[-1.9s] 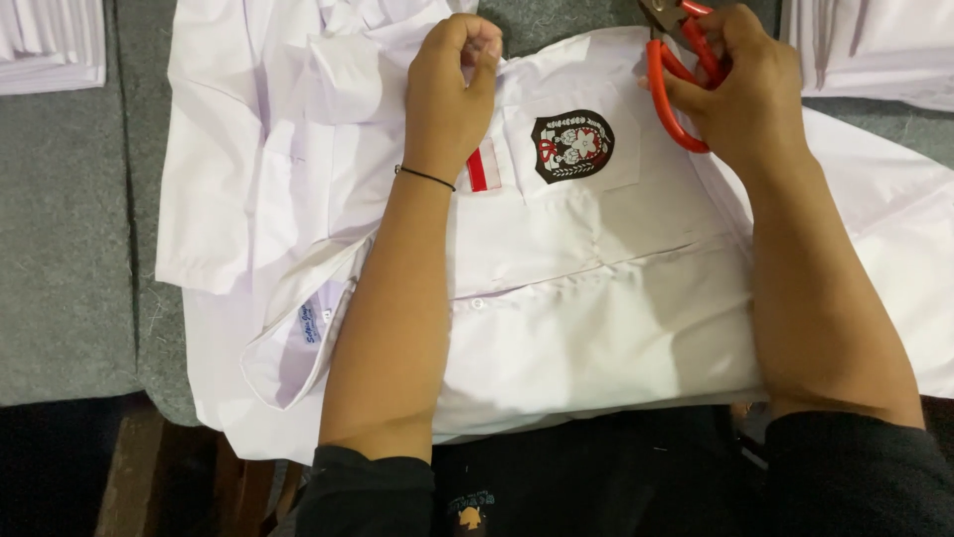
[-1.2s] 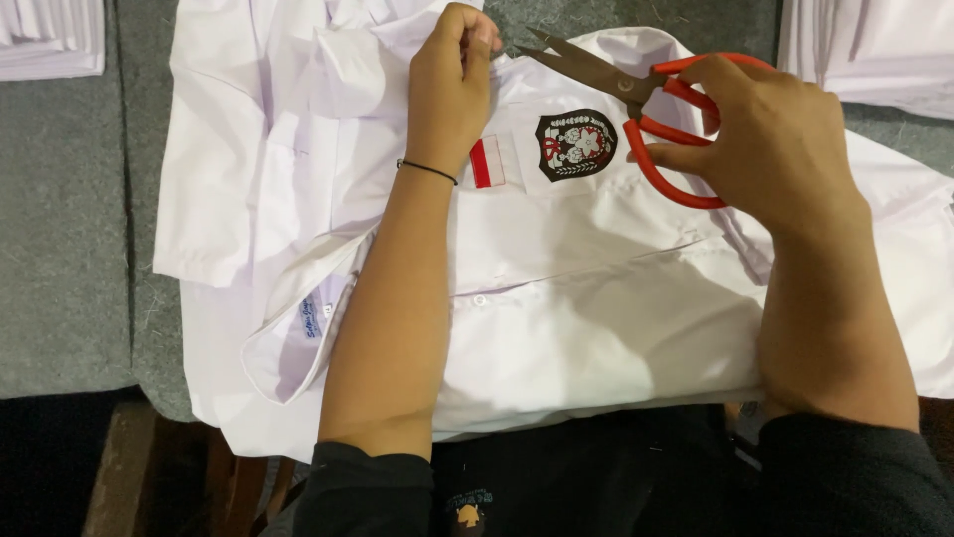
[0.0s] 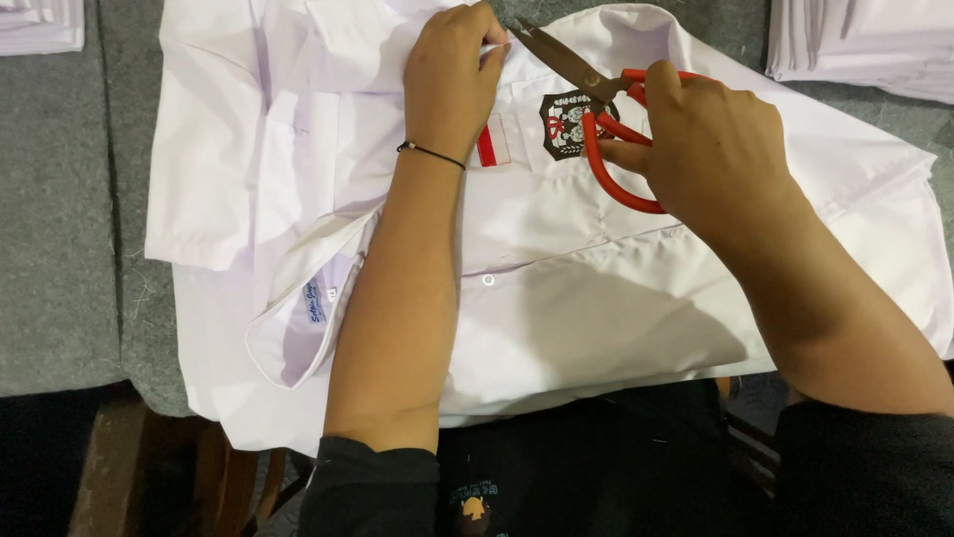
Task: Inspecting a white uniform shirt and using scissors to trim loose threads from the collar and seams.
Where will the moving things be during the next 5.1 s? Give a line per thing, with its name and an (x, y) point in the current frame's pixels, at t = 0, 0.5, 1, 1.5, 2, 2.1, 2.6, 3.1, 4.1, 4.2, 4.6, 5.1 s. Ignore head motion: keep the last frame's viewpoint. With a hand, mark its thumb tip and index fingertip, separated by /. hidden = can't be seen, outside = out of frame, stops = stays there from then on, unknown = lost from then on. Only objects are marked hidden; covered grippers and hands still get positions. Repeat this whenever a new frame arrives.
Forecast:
red-handled scissors: (605, 91) (606, 92) (604, 96) (605, 97) (669, 19) (695, 21) outside outside outside stops
white uniform shirt with badge: (560, 231) (559, 231) (558, 232) (559, 232) (560, 230) (560, 229) (562, 228) (565, 229) (567, 291) (561, 280) (550, 273) (554, 261)
left hand: (492, 54)/(492, 51) (491, 49)/(493, 51) (487, 50)/(496, 54) (492, 50)/(498, 52) (488, 57)/(491, 52) (487, 55)/(492, 48) (502, 53)/(499, 43) (507, 54)/(506, 44) (382, 373)/(359, 312) (381, 373)/(364, 312) (386, 336)/(381, 313) (387, 328)/(381, 313)
right hand: (596, 137)/(664, 102) (605, 139)/(672, 108) (603, 143)/(669, 120) (605, 142)/(668, 119) (665, 72)/(711, 45) (685, 53)/outside outside outside (544, 166)/(538, 152) (493, 245)/(484, 233) (411, 297)/(419, 275) (418, 294)/(426, 289)

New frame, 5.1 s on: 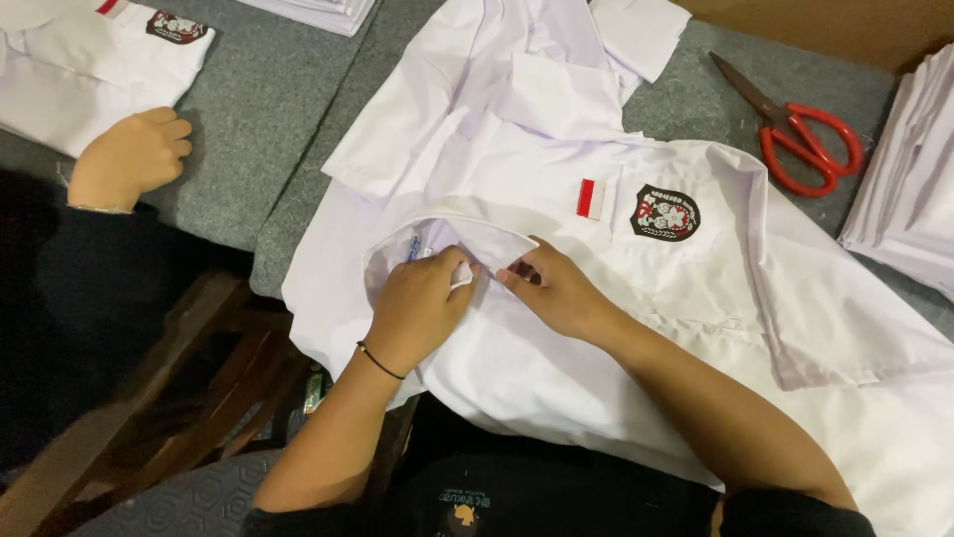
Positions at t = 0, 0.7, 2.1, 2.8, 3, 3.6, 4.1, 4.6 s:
left hand: (471, 282)/(468, 274) (486, 278)/(484, 276) (472, 268)/(452, 215) (479, 280)/(474, 268) (470, 278)/(479, 274) stops

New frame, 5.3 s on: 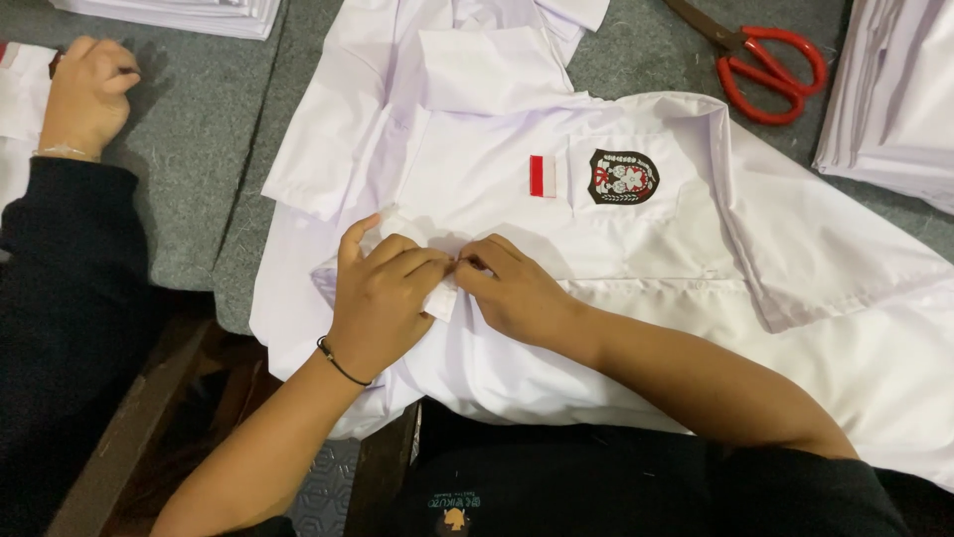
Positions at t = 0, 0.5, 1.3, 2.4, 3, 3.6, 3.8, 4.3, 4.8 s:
left hand: (429, 270)/(446, 270) (433, 266)/(449, 272) (389, 264)/(419, 265) (306, 233)/(337, 225) (347, 294)/(333, 298) (407, 286)/(393, 302) (513, 298)/(516, 294) (513, 269)/(522, 263) (518, 269)/(519, 271)
right hand: (469, 271)/(461, 273) (469, 277)/(463, 264) (515, 277)/(520, 272) (539, 270)/(541, 268) (541, 272)/(541, 268) (553, 272)/(550, 268) (548, 277)/(549, 272) (534, 283)/(534, 276) (531, 289)/(534, 285)

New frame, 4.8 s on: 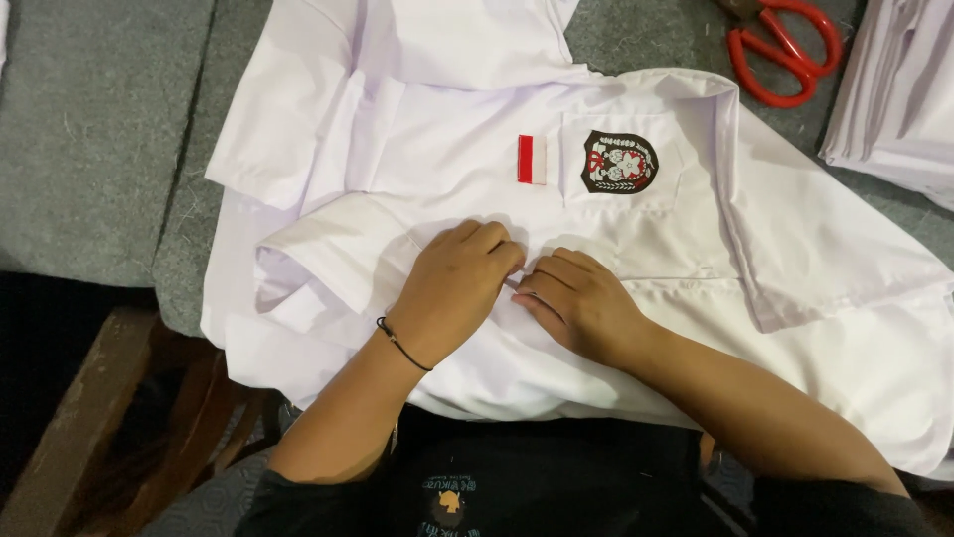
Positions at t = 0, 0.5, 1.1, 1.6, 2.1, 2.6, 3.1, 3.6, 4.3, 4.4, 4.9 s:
red-handled scissors: (751, 10) (751, 10) (751, 10) (751, 10) (751, 10) (751, 10) (751, 10) (745, 42) (737, 27) (741, 31) (576, 363)
left hand: (502, 270)/(504, 272) (506, 265)/(509, 270) (521, 263)/(517, 275) (525, 262)/(514, 278) (520, 253)/(514, 272) (525, 246)/(514, 275) (511, 247)/(514, 272) stops
right hand: (517, 294)/(520, 290) (525, 297)/(524, 289) (538, 288)/(529, 285) (538, 286)/(534, 278) (534, 280)/(533, 276) (537, 258)/(535, 256) (726, 95)/(744, 74) (744, 70)/(758, 63) (771, 76)/(784, 65) (786, 89)/(788, 77) (686, 412)/(623, 405)

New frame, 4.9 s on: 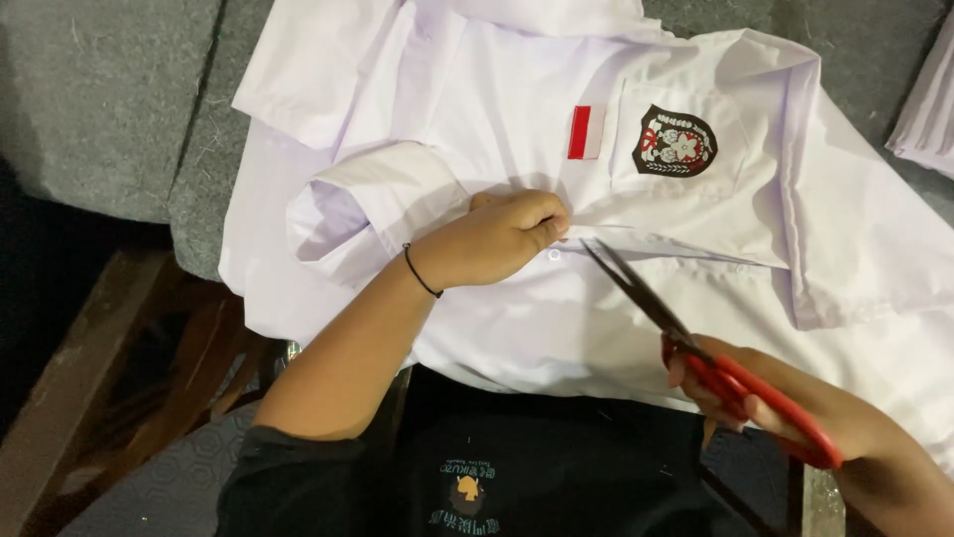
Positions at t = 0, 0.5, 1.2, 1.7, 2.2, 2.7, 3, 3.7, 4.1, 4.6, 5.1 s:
red-handled scissors: (683, 343) (665, 342) (663, 339) (661, 339) (662, 339) (665, 338) (670, 344) (668, 346) (665, 341) (659, 336) (653, 333)
right hand: (753, 405)/(666, 390) (718, 380)/(654, 393) (723, 374)/(649, 390) (720, 370)/(644, 387) (721, 374)/(649, 395) (726, 363)/(648, 391) (726, 363)/(651, 399) (721, 374)/(643, 387) (718, 371)/(642, 386) (718, 373)/(645, 385) (724, 371)/(638, 380)

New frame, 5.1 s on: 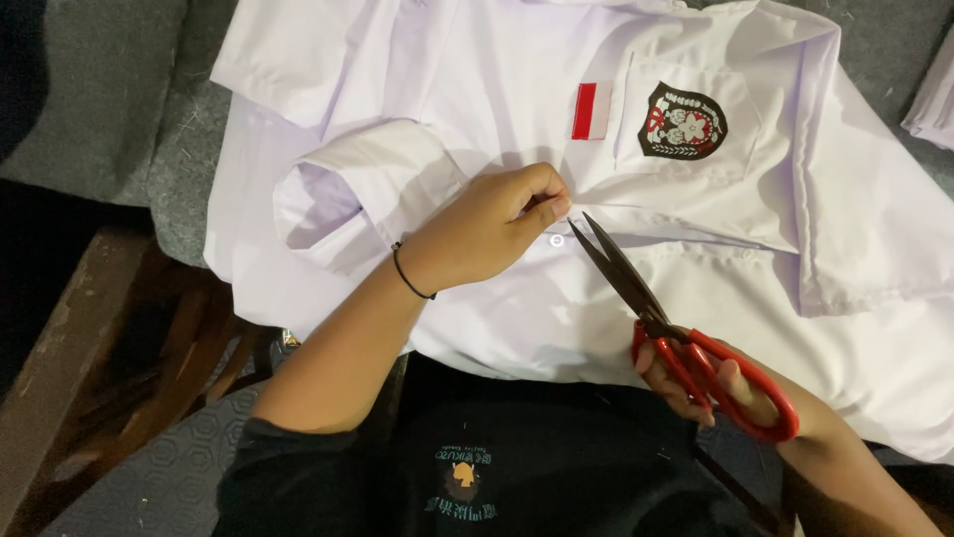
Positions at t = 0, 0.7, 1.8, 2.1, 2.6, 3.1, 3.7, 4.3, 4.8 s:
red-handled scissors: (657, 327) (638, 336) (710, 327) (709, 324) (708, 319) (728, 315) (710, 311) (713, 287) (701, 261)
left hand: (563, 203)/(560, 217) (565, 203)/(558, 221) (560, 227)/(574, 216) (556, 220)/(545, 227) (542, 199)/(557, 211) (571, 217)/(571, 219) (568, 226)/(566, 222) (543, 203)/(549, 213) (542, 241)/(546, 212)
right hand: (729, 364)/(637, 371) (730, 378)/(629, 399) (779, 402)/(662, 359) (785, 397)/(663, 358) (783, 390)/(663, 360) (738, 398)/(717, 345) (724, 394)/(687, 323) (706, 375)/(742, 282) (703, 298)/(755, 251)

